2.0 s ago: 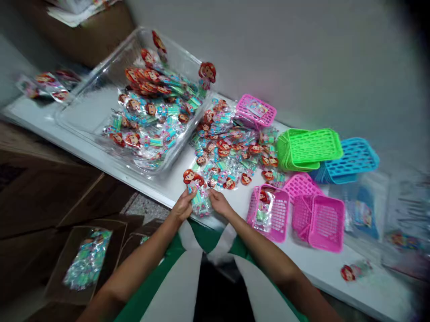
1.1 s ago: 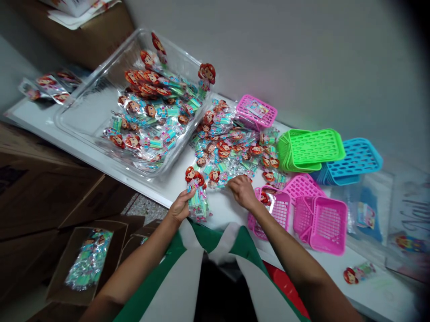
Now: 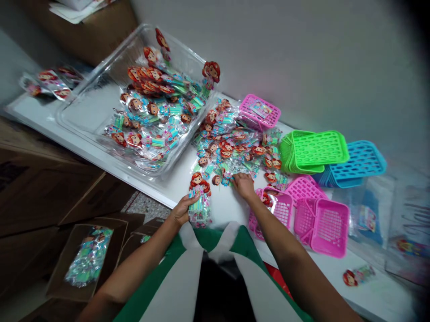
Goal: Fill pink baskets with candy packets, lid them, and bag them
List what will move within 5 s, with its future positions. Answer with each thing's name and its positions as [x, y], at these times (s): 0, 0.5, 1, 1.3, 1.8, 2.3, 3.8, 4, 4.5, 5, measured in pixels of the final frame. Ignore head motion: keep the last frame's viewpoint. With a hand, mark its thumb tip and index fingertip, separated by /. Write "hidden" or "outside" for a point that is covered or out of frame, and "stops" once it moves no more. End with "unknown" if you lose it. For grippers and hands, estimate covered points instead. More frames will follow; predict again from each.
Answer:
bunch of red-haired doll candy packets: [200, 199] [201, 196] [199, 196] [200, 194] [195, 197] [194, 197] [184, 199] [191, 200] [219, 203] [243, 218]
left hand: [201, 197]/[204, 194] [203, 194]/[204, 189] [200, 194]/[202, 192] [200, 193]/[204, 187] [195, 196]/[199, 192] [196, 198]/[201, 193] [184, 195]/[188, 192] [191, 196]/[195, 194] [222, 200]/[221, 193] [251, 221]/[247, 210]
right hand: [233, 180]/[233, 178] [218, 194]/[215, 197] [246, 182]/[248, 180] [215, 191]/[215, 193] [231, 190]/[233, 190] [210, 181]/[209, 185] unknown

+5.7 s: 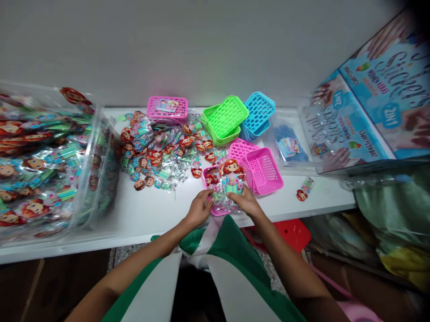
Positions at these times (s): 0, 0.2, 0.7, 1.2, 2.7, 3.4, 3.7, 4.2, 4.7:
bunch of red-haired doll candy packets: [232, 181] [228, 183] [223, 180] [219, 182] [224, 187] [224, 188] [219, 190] [194, 194] [194, 194]
bunch of mixed doll candy packets: hidden hidden hidden hidden hidden hidden hidden [151, 185] [134, 200]
left hand: [216, 200]/[216, 190] [215, 205]/[220, 198] [216, 202]/[220, 193] [218, 201]/[219, 196] [218, 192]/[223, 182] [223, 195]/[228, 185] [223, 194]/[229, 182] [146, 214]/[147, 212] [138, 200]/[138, 201]
right hand: [227, 193]/[227, 187] [226, 193]/[233, 186] [225, 193]/[231, 183] [230, 190]/[233, 178] [225, 200]/[230, 187] [225, 202]/[229, 189] [230, 196]/[231, 186] [163, 192]/[163, 187] [151, 188]/[158, 186]

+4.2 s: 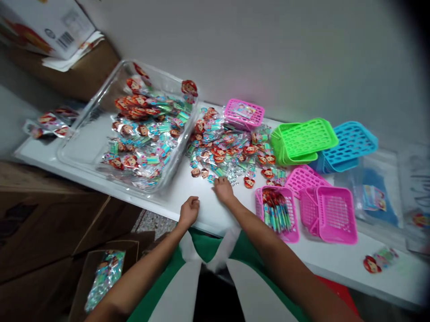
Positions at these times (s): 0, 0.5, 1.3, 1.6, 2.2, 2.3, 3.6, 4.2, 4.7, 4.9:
bunch of mixed doll candy packets: [207, 176] [196, 185] [197, 181] [203, 175] [193, 182] [194, 181] [199, 183] [195, 186] [192, 190] [190, 190]
left hand: [199, 200]/[199, 198] [201, 186]/[197, 186] [199, 182]/[199, 179] [206, 182]/[207, 174] [197, 184]/[197, 183] [198, 182]/[199, 181] [204, 185]/[206, 180] [199, 187]/[201, 182] [196, 188]/[195, 182] [194, 190]/[195, 186]
right hand: [215, 186]/[216, 182] [209, 179]/[213, 179] [230, 141]/[227, 136] [217, 164]/[213, 167] [224, 153]/[226, 152] [223, 154]/[226, 155] [235, 161]/[231, 158] [235, 160]/[234, 154] [215, 171]/[215, 169] [220, 166]/[220, 163]

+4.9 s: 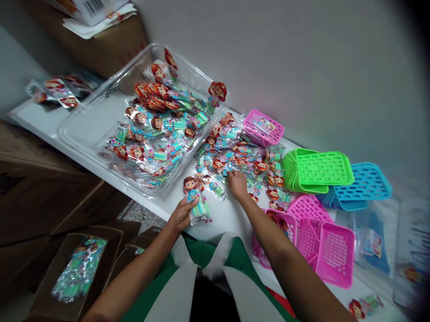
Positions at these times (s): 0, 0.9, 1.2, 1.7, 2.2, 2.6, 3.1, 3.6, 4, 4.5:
bunch of mixed doll candy packets: [195, 199] [194, 201] [190, 204] [188, 204] [190, 203] [198, 204] [199, 202] [208, 203] [213, 211] [244, 231]
left hand: [200, 200]/[201, 194] [198, 201]/[200, 197] [193, 202]/[194, 197] [191, 203]/[194, 200] [194, 203]/[196, 196] [201, 202]/[201, 194] [202, 201]/[204, 197] [212, 203]/[213, 198] [222, 214]/[221, 203] [258, 248]/[251, 227]
right hand: [229, 176]/[228, 173] [213, 198]/[211, 194] [207, 185]/[203, 184] [205, 184]/[201, 181] [204, 192]/[203, 188] [220, 186]/[217, 188] [236, 179]/[233, 178] [236, 197]/[232, 199] [228, 217]/[223, 216] [248, 249]/[248, 237]

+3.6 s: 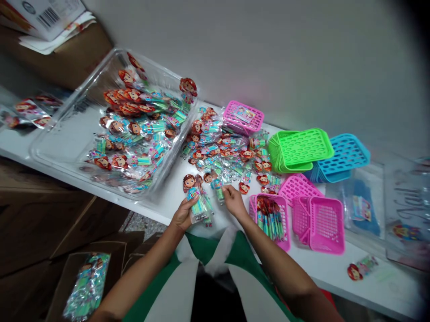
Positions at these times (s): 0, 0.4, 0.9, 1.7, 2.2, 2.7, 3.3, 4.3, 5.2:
bunch of mixed doll candy packets: [198, 199] [206, 206] [243, 226] [281, 224] [281, 222] [276, 221] [266, 214] stops
bunch of mixed doll candy packets: hidden [216, 182] [216, 182] [216, 182] [216, 182] [216, 182] [215, 182] [190, 193] [180, 198]
left hand: [200, 197]/[202, 192] [210, 206]/[209, 196] [247, 232]/[241, 213] [274, 230]/[282, 218] [272, 228]/[280, 214] [270, 230]/[280, 215] [207, 204]/[205, 201] [194, 192]/[193, 192] [183, 197]/[180, 194]
right hand: [224, 188]/[221, 191] [218, 208]/[214, 208] [238, 235]/[240, 223] [271, 228]/[279, 217] [270, 229]/[281, 215] [268, 229]/[279, 215] [219, 191]/[220, 187] [216, 173]/[214, 172] [193, 174]/[191, 173]

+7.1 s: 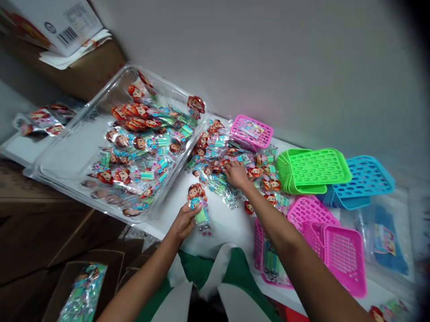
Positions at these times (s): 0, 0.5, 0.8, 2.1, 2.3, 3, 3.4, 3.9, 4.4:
bunch of mixed doll candy packets: [199, 207] [203, 207] [201, 205] [209, 201] [206, 205] [205, 207] [208, 204] [200, 209] [200, 213]
left hand: [203, 207]/[203, 202] [207, 204]/[206, 197] [204, 203]/[204, 200] [212, 197]/[213, 190] [210, 199]/[210, 192] [208, 201]/[209, 197] [209, 198]/[210, 193] [202, 202]/[204, 195] [201, 207]/[202, 200]
right hand: [224, 170]/[223, 167] [231, 172]/[228, 166] [238, 165]/[236, 163] [220, 194]/[217, 192] [229, 172]/[228, 171] [241, 169]/[237, 164] [225, 185]/[222, 188] [235, 167]/[236, 161] [212, 203]/[211, 204]

